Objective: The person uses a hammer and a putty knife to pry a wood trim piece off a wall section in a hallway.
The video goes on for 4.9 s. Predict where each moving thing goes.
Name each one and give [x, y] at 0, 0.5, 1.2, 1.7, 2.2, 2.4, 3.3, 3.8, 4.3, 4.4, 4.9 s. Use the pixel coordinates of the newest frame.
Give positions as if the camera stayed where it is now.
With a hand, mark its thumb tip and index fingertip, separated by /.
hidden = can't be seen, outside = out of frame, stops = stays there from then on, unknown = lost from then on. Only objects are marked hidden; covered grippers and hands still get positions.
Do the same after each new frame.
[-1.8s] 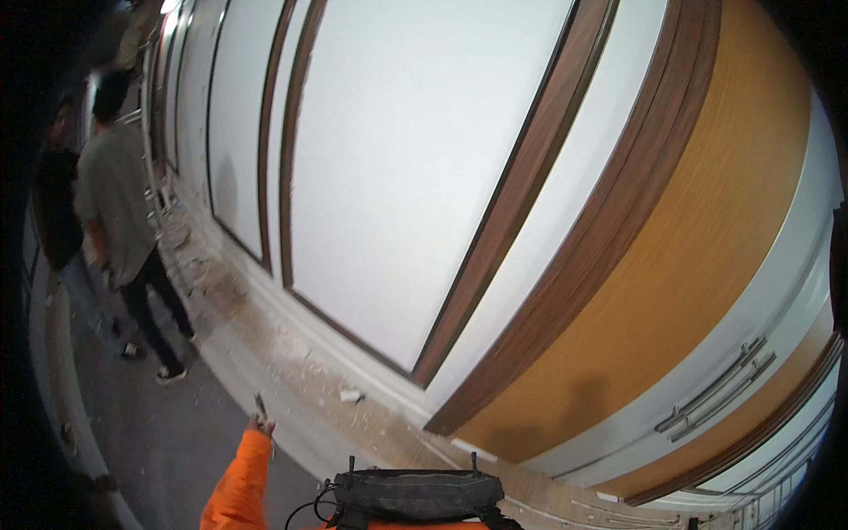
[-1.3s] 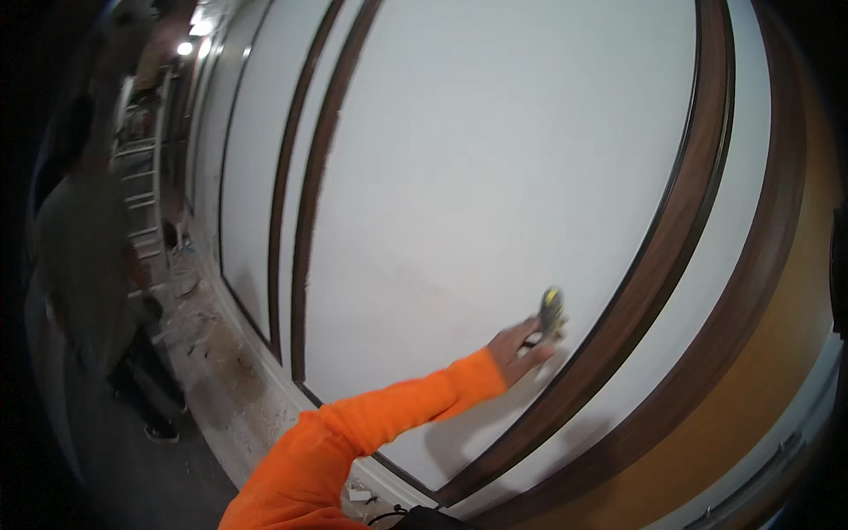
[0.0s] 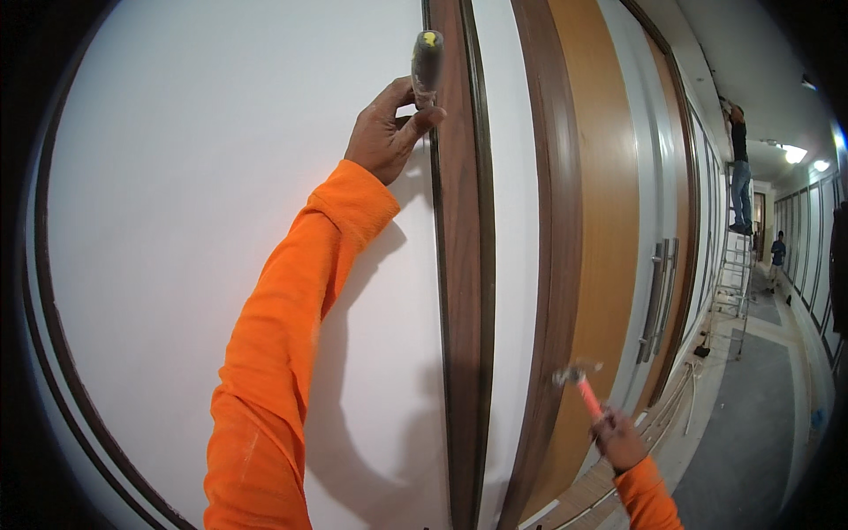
putty knife with gray and yellow handle: [425, 77] [416, 77] [431, 73] [437, 74] [431, 69] [437, 66] [381, 77] [389, 164] [375, 202] [379, 211] [389, 200]
claw hammer with red handle: [587, 395] [611, 159] [653, 67] [607, 67] [718, 46] [572, 82] [673, 139] [680, 224] [662, 263] [652, 271] [616, 299]
left hand: [444, 114]/[430, 91] [434, 110]/[424, 82] [445, 110]/[438, 82] [441, 104]/[430, 75] [441, 110]/[431, 75] [443, 107]/[435, 79] [412, 100]/[402, 85] [411, 163]/[400, 134] [400, 205]/[392, 181] [410, 219]/[400, 184] [416, 215]/[411, 181]
right hand: [596, 420]/[593, 416] [634, 211]/[616, 189] [660, 98]/[623, 84] [638, 104]/[620, 87] [689, 95]/[651, 73] [608, 117]/[586, 98] [682, 185]/[654, 186] [689, 255]/[672, 254] [672, 291]/[661, 291] [663, 299]/[651, 297] [633, 325]/[621, 315]

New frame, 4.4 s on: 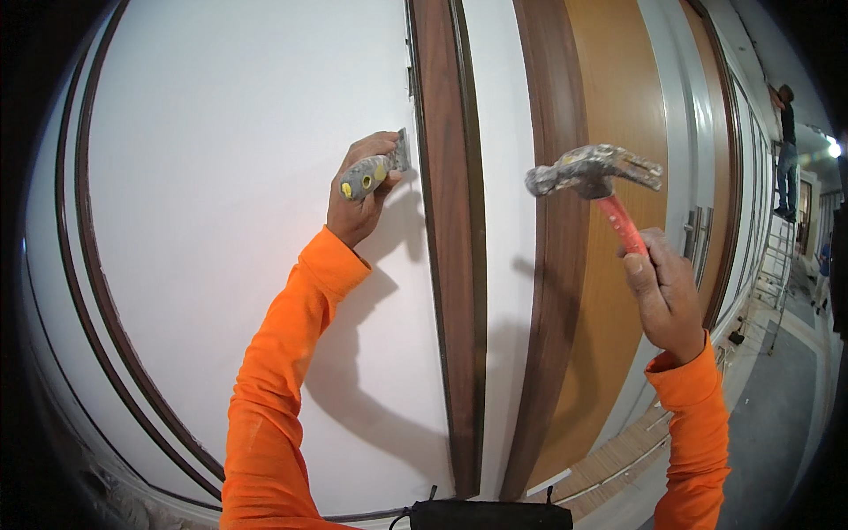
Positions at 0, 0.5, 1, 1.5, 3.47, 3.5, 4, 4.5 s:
putty knife with gray and yellow handle: [375, 170] [384, 160] [390, 154] [422, 145] [439, 263] [404, 228] [387, 38] [360, 21]
claw hammer with red handle: [624, 227] [581, 250] [555, 221] [499, 186] [667, 252] [664, 260] [655, 266] [671, 281]
left hand: [400, 174]/[392, 147] [405, 171]/[405, 143] [409, 163]/[413, 145] [432, 166]/[433, 143] [421, 228]/[433, 218] [407, 202]/[413, 186] [406, 45]/[403, 26] [366, 21]/[367, 12]
right hand: [631, 256]/[626, 254] [593, 277]/[589, 268] [573, 254]/[569, 245] [523, 223]/[531, 203] [661, 280]/[645, 282] [659, 281]/[643, 284] [656, 292]/[640, 298] [668, 304]/[651, 308]

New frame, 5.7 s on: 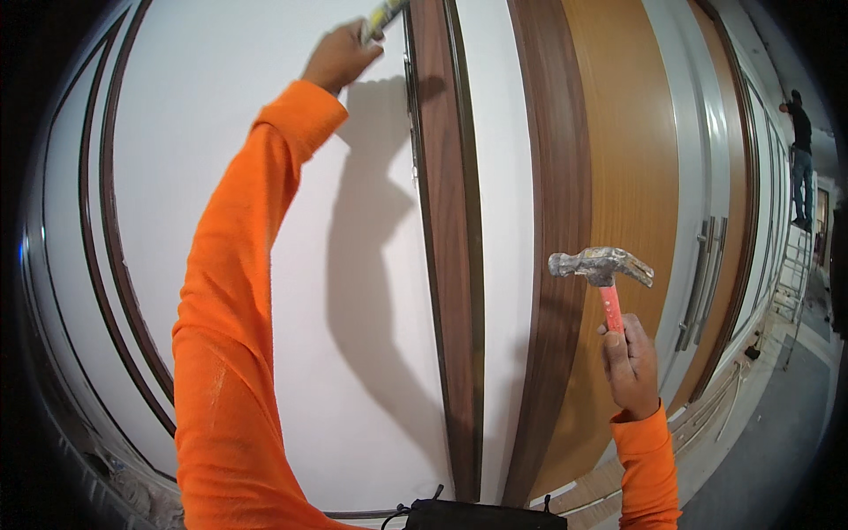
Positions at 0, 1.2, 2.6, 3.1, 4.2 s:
putty knife with gray and yellow handle: [372, 26] [425, 38] [415, 29] [384, 72] [392, 128]
claw hammer with red handle: [612, 310] [602, 337] [593, 343] [596, 344] [606, 341]
left hand: [380, 42]/[369, 35] [407, 44]/[412, 37] [418, 33]/[404, 31] [403, 88]/[400, 72] [413, 128]/[410, 110]
right hand: [612, 332]/[604, 332] [604, 354]/[600, 356] [595, 360]/[591, 365] [596, 361]/[589, 370] [606, 359]/[597, 367]

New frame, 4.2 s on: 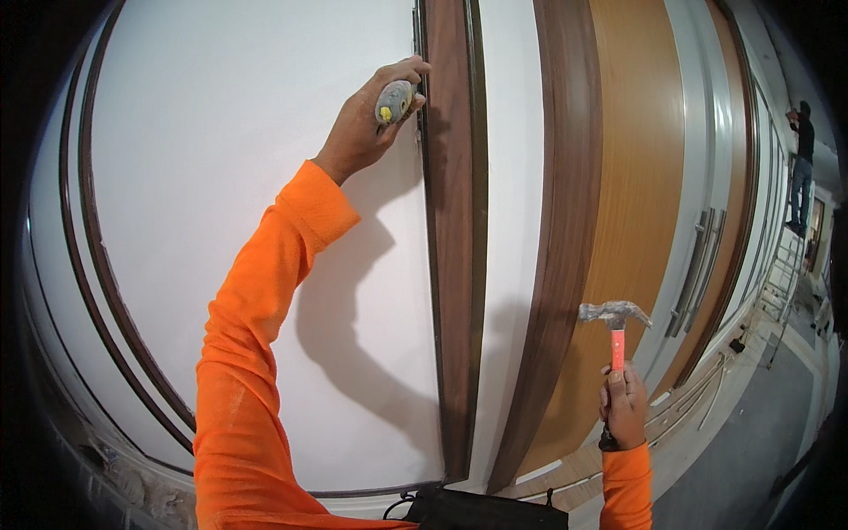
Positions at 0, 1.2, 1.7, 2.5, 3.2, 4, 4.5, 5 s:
putty knife with gray and yellow handle: [396, 101] [402, 69] [392, 103] [415, 68] [441, 73] [501, 232] [535, 207] [534, 200]
claw hammer with red handle: [617, 351] [618, 359] [618, 356] [613, 360] [603, 353] [611, 368] [601, 382] [645, 396]
left hand: [421, 102]/[421, 79] [399, 91]/[394, 84] [392, 118]/[393, 98] [420, 94]/[411, 78] [442, 95]/[439, 75] [532, 214]/[504, 216] [558, 186]/[534, 195] [550, 184]/[532, 188]
right hand: [617, 371]/[605, 376] [618, 379]/[604, 385] [617, 374]/[605, 381] [616, 377]/[602, 385] [611, 375]/[595, 382] [614, 389]/[600, 399] [594, 402]/[583, 409] [615, 402]/[625, 372]

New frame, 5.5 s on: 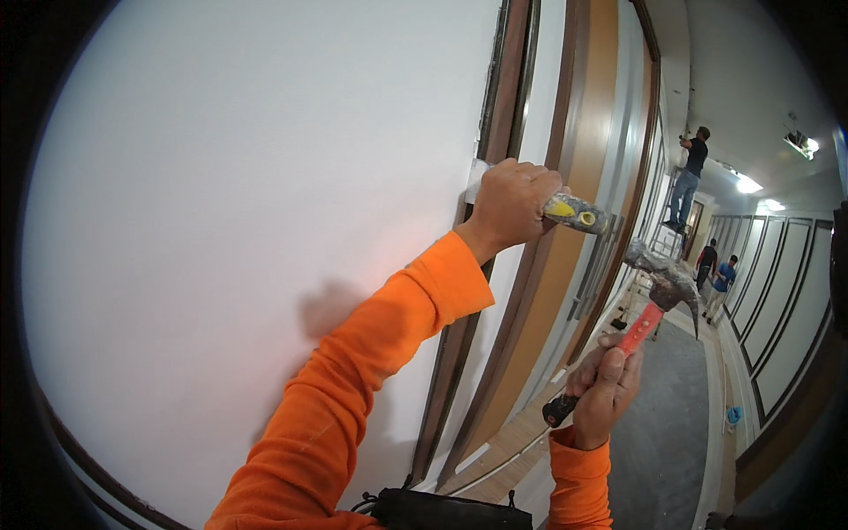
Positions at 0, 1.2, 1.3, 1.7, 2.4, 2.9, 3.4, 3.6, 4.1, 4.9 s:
putty knife with gray and yellow handle: [551, 205] [543, 209] [549, 213] [542, 218] [532, 220] [521, 292] [554, 204] [560, 189] [555, 197] [549, 210]
claw hammer with red handle: [633, 337] [687, 369] [679, 389] [620, 356] [610, 335] [630, 381] [612, 377] [608, 375] [627, 365] [662, 362]
left hand: [569, 197]/[549, 200] [558, 210]/[547, 203] [561, 213]/[550, 204] [555, 213]/[544, 204] [551, 216]/[538, 215] [548, 281]/[531, 288] [574, 202]/[557, 195] [576, 194]/[563, 183] [574, 188]/[553, 195] [563, 216]/[557, 212]
right hand: [623, 352]/[603, 341] [671, 372]/[651, 367] [658, 361]/[632, 358] [612, 351]/[597, 356] [605, 357]/[586, 363] [621, 390]/[597, 389] [603, 385]/[578, 397] [600, 384]/[573, 399] [632, 376]/[602, 385] [658, 356]/[627, 366]

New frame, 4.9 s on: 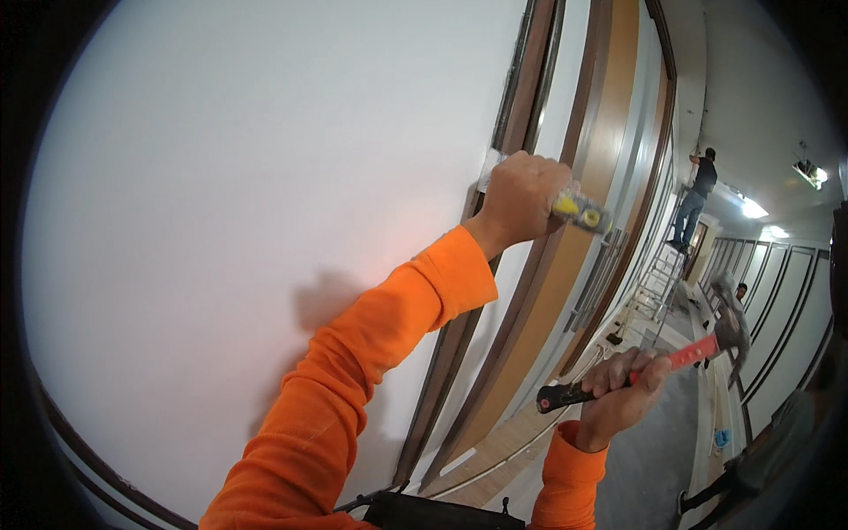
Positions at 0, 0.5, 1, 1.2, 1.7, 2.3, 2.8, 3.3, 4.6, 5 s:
putty knife with gray and yellow handle: [556, 200] [567, 179] [580, 264] [574, 220] [556, 298] [549, 252] [555, 254] [553, 257] [543, 258] [536, 256]
claw hammer with red handle: [666, 363] [640, 371] [646, 379] [644, 379] [644, 381] [620, 375] [610, 374] [678, 393] [594, 369] [620, 381]
left hand: [570, 207]/[565, 202] [593, 187]/[583, 182] [603, 251]/[594, 245] [601, 219]/[592, 218] [582, 287]/[568, 286] [568, 236]/[550, 245] [571, 240]/[555, 248] [568, 247]/[562, 246] [560, 245]/[545, 249] [553, 245]/[540, 249]
right hand: [662, 356]/[629, 366] [645, 373]/[614, 382] [652, 381]/[620, 391] [650, 381]/[618, 393] [651, 383]/[619, 395] [619, 379]/[594, 394] [610, 380]/[584, 396] [674, 398]/[644, 394] [621, 398]/[597, 400] [613, 387]/[587, 395]

